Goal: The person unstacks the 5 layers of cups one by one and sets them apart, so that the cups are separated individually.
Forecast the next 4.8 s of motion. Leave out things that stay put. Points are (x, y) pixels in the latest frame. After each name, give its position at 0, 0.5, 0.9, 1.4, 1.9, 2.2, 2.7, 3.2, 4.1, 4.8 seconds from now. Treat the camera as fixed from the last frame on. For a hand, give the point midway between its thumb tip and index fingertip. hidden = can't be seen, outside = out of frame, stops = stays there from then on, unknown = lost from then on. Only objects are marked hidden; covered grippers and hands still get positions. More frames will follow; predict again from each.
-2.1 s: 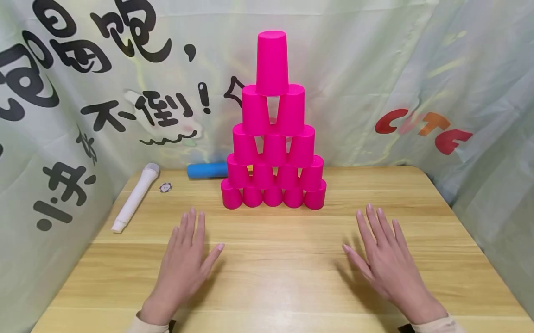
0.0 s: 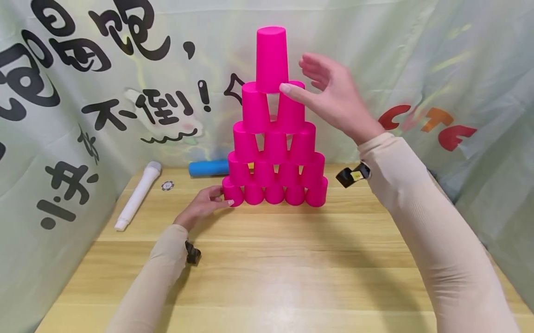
pink plastic cup: (272, 60) (271, 59) (272, 58) (304, 50) (354, 82) (368, 110) (363, 155) (356, 170) (345, 171) (344, 174)
right hand: (300, 70) (275, 66) (276, 64) (305, 60) (354, 89) (370, 116) (370, 157) (361, 172) (352, 174) (365, 141)

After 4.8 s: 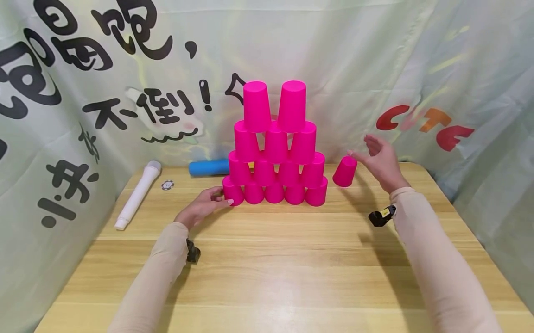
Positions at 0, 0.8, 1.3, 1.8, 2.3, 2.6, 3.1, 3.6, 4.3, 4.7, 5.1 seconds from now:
pink plastic cup: (292, 106) (292, 106) (292, 106) (296, 104) (329, 97) (357, 100) (386, 123) (385, 148) (370, 172) stops
right hand: (364, 141) (320, 109) (295, 107) (296, 106) (330, 98) (358, 101) (388, 124) (390, 148) (374, 172) stops

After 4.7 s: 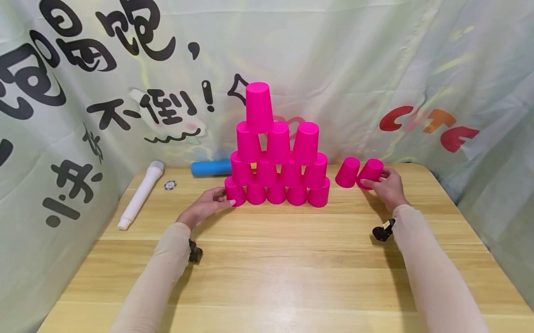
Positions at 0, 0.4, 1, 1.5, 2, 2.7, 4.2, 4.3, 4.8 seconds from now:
pink plastic cup: (259, 108) (259, 108) (259, 108) (259, 108) (259, 108) (259, 108) (268, 100) (274, 99) (338, 94)
right hand: (375, 174) (376, 173) (394, 145) (375, 117) (325, 106) (272, 102) (269, 96) (274, 96) (341, 90)

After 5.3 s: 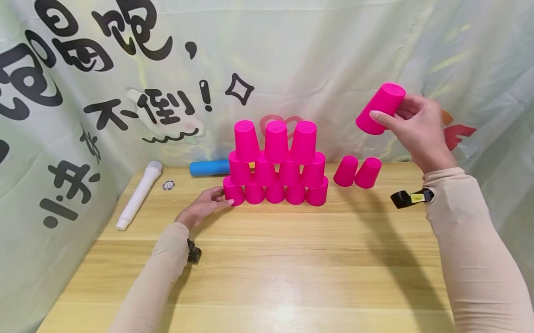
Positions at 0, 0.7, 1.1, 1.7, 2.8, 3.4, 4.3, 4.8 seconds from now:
pink plastic cup: (380, 109) (408, 149) (404, 166) (391, 174) stops
right hand: (383, 106) (412, 145) (408, 164) (395, 170) (414, 152) (391, 129) (313, 137) (304, 138)

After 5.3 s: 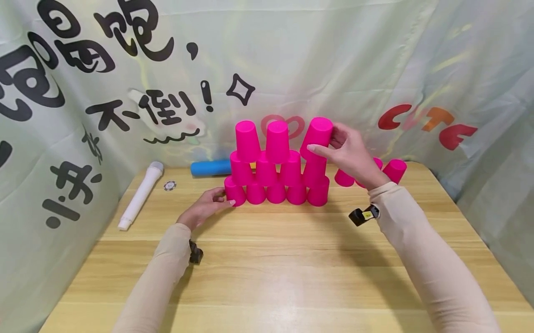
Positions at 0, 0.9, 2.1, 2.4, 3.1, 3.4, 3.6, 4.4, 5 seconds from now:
pink plastic cup: (316, 139) (391, 138) (427, 171) (421, 174) (414, 176) stops
right hand: (317, 135) (394, 133) (432, 167) (430, 170) (425, 172) (426, 172) (425, 170) (436, 136) (365, 125)

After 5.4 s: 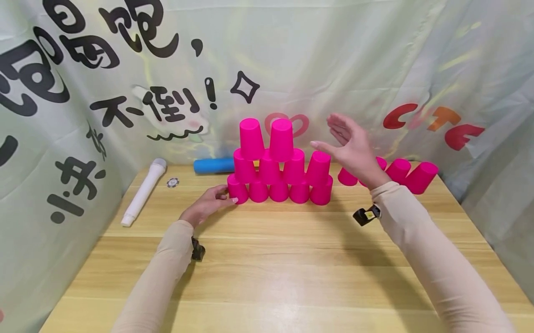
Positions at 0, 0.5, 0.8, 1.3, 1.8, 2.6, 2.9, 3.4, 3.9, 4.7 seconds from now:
pink plastic cup: (281, 140) (281, 140) (281, 140) (280, 139) (293, 136) (363, 148) (373, 162) (366, 184) (359, 187) (358, 187)
right hand: (327, 128) (292, 132) (283, 134) (281, 136) (295, 130) (366, 141) (376, 155) (371, 178) (364, 184) (371, 173)

